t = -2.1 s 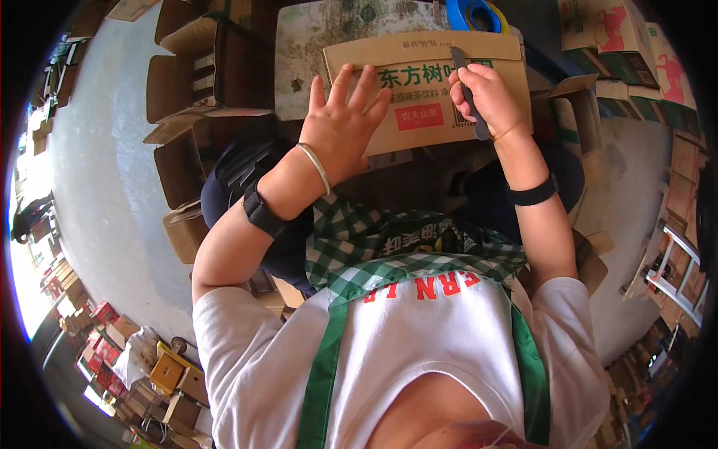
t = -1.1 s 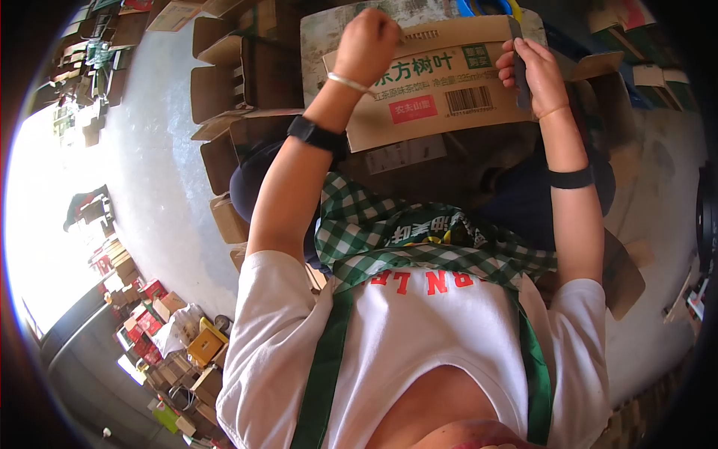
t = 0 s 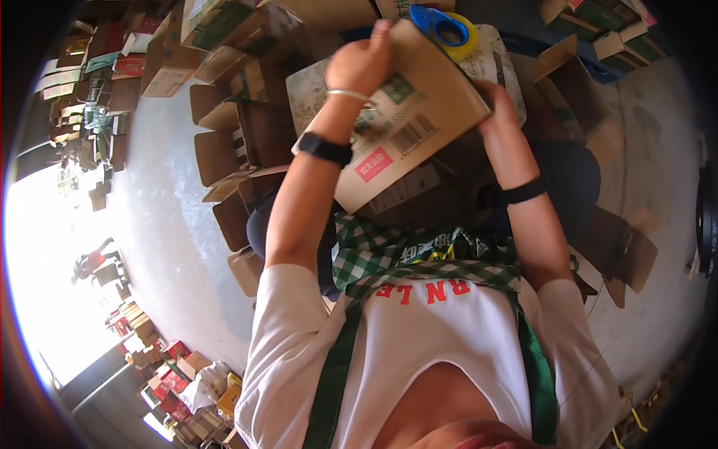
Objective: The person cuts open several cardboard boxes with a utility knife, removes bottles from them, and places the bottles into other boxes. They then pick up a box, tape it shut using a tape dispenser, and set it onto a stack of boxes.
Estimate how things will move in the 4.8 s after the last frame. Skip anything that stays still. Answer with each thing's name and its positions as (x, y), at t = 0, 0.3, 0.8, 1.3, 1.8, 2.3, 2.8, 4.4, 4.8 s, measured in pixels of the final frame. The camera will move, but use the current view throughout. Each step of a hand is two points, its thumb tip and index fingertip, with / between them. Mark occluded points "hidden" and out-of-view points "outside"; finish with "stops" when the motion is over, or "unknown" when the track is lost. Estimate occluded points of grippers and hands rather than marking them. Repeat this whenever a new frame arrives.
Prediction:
green and brown cardboard tea box: (398, 118) (363, 96) (372, 114) (376, 118) (379, 113) (359, 126) (381, 93) (404, 102) (366, 116)
left hand: (384, 22)/(375, 59) (293, 141)/(313, 145) (396, 127)/(385, 89) (424, 109)/(402, 91) (441, 107)/(415, 102) (357, 190)/(331, 187) (337, 74)/(341, 46) (412, 141)/(415, 125) (363, 186)/(312, 148)
right hand: (473, 77)/(466, 74) (359, 27)/(357, 1) (382, 60)/(365, 38) (394, 54)/(376, 26) (390, 53)/(380, 26) (384, 46)/(378, 44) (409, 180)/(412, 139) (450, 27)/(462, 15) (374, 60)/(384, 48)

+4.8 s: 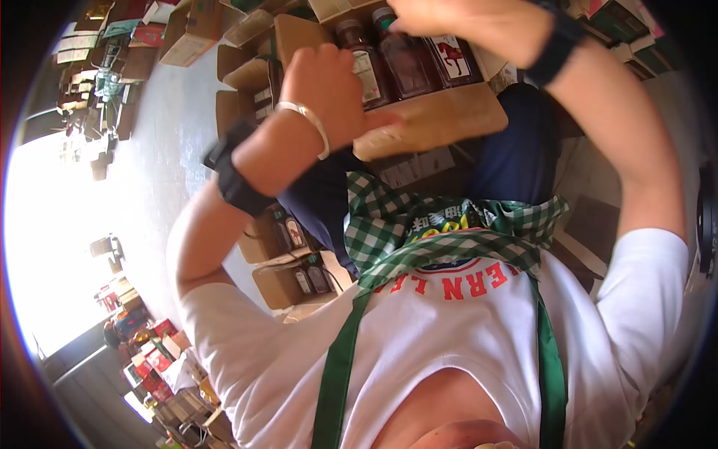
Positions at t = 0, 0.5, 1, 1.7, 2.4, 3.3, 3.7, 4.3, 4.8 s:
green and brown cardboard tea box: (398, 73) (392, 68) (402, 54) (419, 58) (410, 57) (390, 63) (400, 63) (436, 50) (427, 50)
pair of white-capped tea bottles: (406, 58) (412, 45) (613, 64) (578, 80) hidden hidden hidden hidden hidden
brown-capped tea bottle: (363, 67) (363, 67) (363, 67) hidden hidden (364, 54) (363, 52) (595, 96) (563, 117)
left hand: (394, 130)/(346, 91) (415, 128)/(353, 69) (402, 128)/(352, 67) (406, 141)/(353, 72) (408, 138)/(353, 71) (401, 144)/(342, 61) (385, 120)/(317, 55) (469, 129)/(452, 71) (463, 137)/(440, 87)
right hand: (414, 20)/(423, 14) (378, 14)/(398, 1) unknown

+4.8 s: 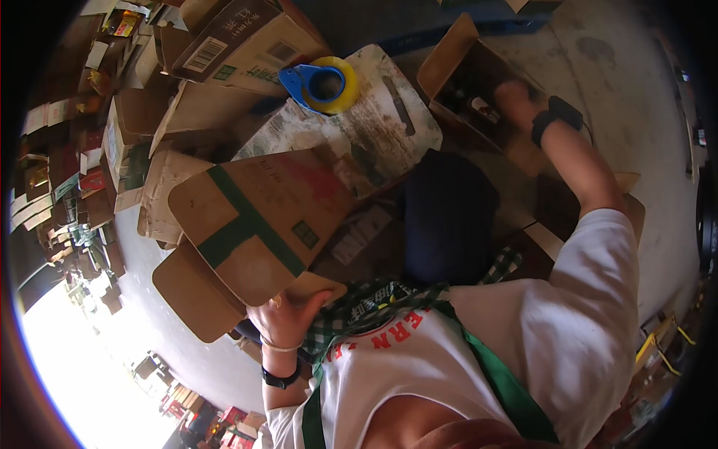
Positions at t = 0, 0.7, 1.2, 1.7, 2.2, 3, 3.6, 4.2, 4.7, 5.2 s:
green and brown cardboard tea box: (260, 230) (248, 233) (250, 228) (243, 238) (243, 236) (249, 233) (269, 235) (242, 238) stops
black utility knife: (398, 106) (398, 106) (389, 90) (370, 61) (322, 255) (335, 215) (373, 220) (314, 159) (314, 247) (319, 236)
left hand: (328, 290)/(285, 268) (325, 285)/(287, 267) (304, 263)/(310, 240) (301, 259)/(278, 239) (304, 272)/(282, 261) (299, 267)/(288, 268) (219, 292)/(223, 272) (290, 273)/(271, 284) stops
right hand: (499, 98)/(500, 95) (487, 102)/(494, 98) (389, 110)/(396, 100) (370, 90)/(361, 85) (342, 258)/(345, 258) (358, 230)/(351, 227) (380, 230)/(378, 230) (319, 187)/(322, 183) (327, 248)/(336, 246) (336, 236)/(336, 236)

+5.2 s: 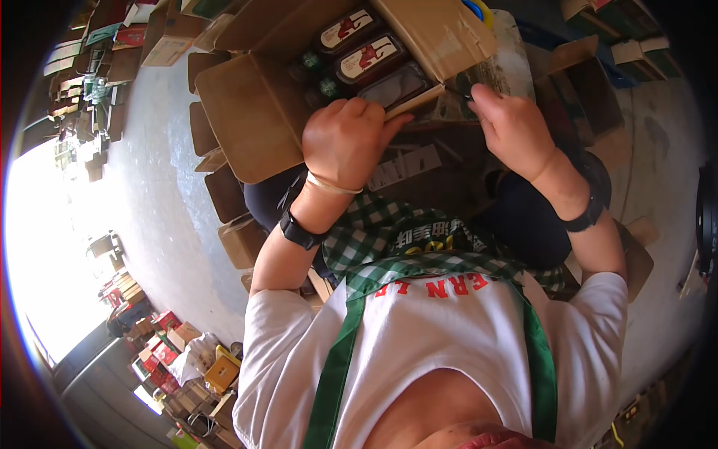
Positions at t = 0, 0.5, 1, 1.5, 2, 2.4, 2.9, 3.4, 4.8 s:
green and brown cardboard tea box: (348, 70) (348, 69) (364, 87) (368, 68) (364, 70) (368, 72) (347, 73) (402, 77) (371, 67)
black utility knife: (463, 93) (453, 92) (507, 66) (475, 88) (461, 105) (466, 111) hidden hidden (455, 104)
left hand: (400, 119)/(373, 124) (401, 117)/(370, 124) (282, 125)/(306, 89) (424, 119)/(385, 121) (413, 125)/(389, 119) (411, 124)/(389, 118) (354, 127)/(336, 106) (350, 15)/outside (357, 107)/(345, 95)
right hand: (477, 104)/(479, 103) (469, 108)/(468, 102) (506, 84)/(500, 100) (490, 112)/(503, 120) (474, 118)/(485, 123) (472, 126)/(478, 124) (508, 123)/(512, 130) (544, 99)/(537, 103) (463, 119)/(471, 123)

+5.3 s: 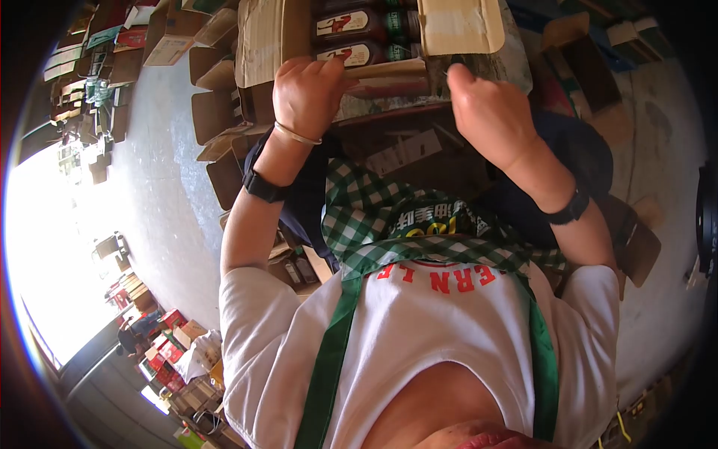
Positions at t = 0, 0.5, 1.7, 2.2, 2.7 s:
green and brown cardboard tea box: (365, 47) (368, 47) (363, 32) (276, 206) (239, 337)
left hand: (355, 82)/(342, 70) (356, 81)/(342, 71) (253, 34)/(263, 37) unknown
right hand: (460, 91)/(462, 90) (444, 94)/(448, 92) outside unknown

